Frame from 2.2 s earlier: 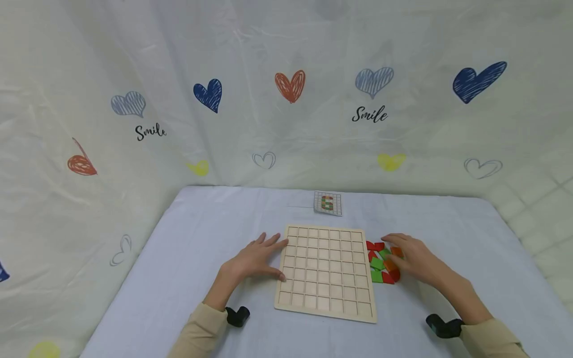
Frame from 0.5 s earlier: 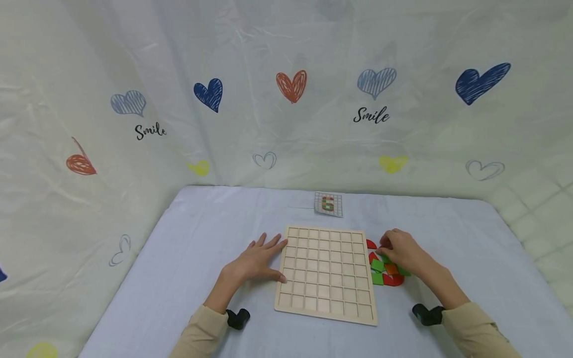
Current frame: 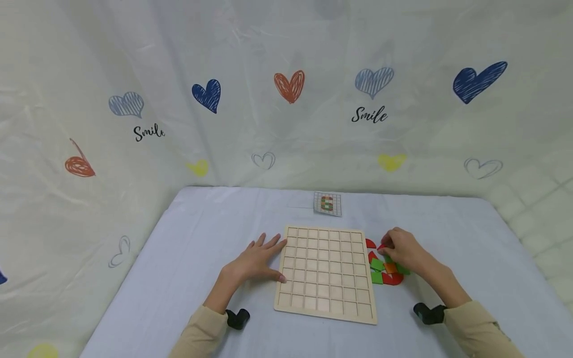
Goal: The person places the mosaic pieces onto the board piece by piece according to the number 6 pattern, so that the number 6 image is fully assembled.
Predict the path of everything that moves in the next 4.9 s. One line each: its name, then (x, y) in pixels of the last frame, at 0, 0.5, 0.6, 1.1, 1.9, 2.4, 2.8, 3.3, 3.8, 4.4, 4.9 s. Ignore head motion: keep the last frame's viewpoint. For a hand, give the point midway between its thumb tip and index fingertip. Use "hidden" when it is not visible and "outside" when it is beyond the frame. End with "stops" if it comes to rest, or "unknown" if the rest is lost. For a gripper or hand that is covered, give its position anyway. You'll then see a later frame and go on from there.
red quarter-circle tile: (381, 248) (379, 244) (380, 243) (372, 240) (350, 241) (339, 243) (335, 244) stops
right hand: (390, 249) (385, 247) (385, 247) (380, 244) (356, 243) (342, 243) (339, 243) (339, 243) (340, 243) (362, 241) (382, 244)

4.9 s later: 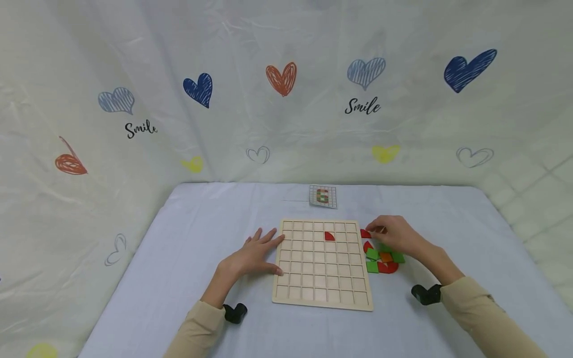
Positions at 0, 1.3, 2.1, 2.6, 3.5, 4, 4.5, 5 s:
orange square tile: hidden (396, 248) (396, 245) (384, 241) (354, 237) (336, 235) (324, 235) (319, 235)
right hand: (377, 234) (402, 250) (401, 247) (389, 244) (360, 239) (342, 237) (331, 235) (325, 237)

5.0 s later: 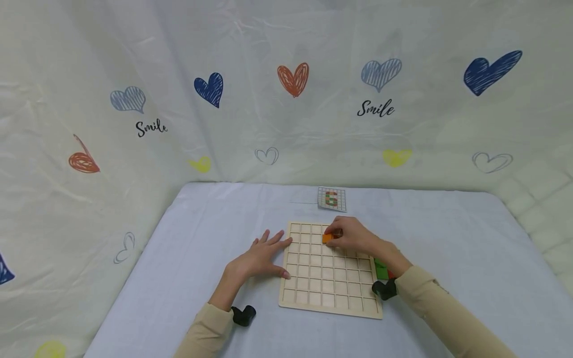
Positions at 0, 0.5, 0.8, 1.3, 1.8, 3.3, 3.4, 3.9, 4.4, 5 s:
red quarter-circle tile: hidden hidden hidden hidden (375, 239) (376, 234) (375, 233) (358, 230) (340, 232) (321, 237)
right hand: (333, 241) (334, 241) (336, 240) (356, 240) (380, 244) (379, 236) (378, 235) (363, 233) (346, 234) (327, 235)

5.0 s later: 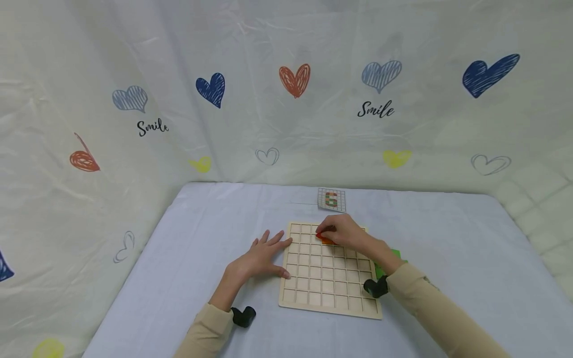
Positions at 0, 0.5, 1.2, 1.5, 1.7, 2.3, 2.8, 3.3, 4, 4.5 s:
right hand: (327, 236) (321, 238) (322, 240) (331, 237) (339, 237) (366, 240) (389, 247) (401, 256) stops

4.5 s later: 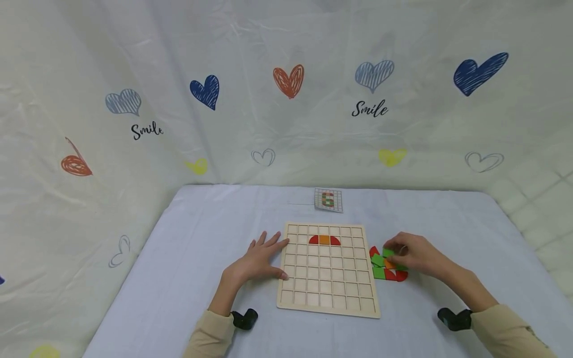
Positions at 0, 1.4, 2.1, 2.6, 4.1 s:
green square tile: (388, 254) (387, 254) (369, 247) (355, 247) (320, 248)
right hand: (394, 257) (396, 256) (376, 250) (361, 249) (325, 251)

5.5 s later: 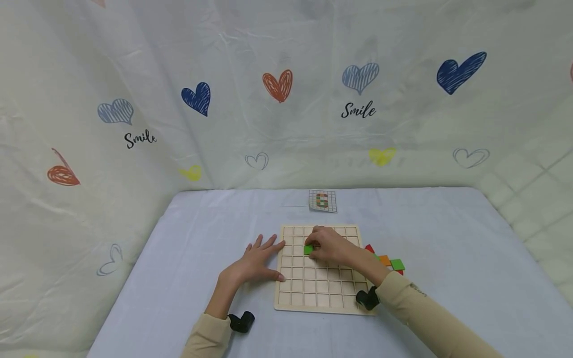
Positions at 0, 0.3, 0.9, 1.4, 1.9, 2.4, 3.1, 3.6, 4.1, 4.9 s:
orange square tile: (384, 261) (384, 261) (384, 261) hidden hidden hidden (384, 259) (384, 259) (383, 255) (378, 251)
right hand: (315, 252) (315, 252) (319, 250) (334, 249) (350, 252) (366, 254) (386, 260) (390, 262) (386, 257) (386, 251)

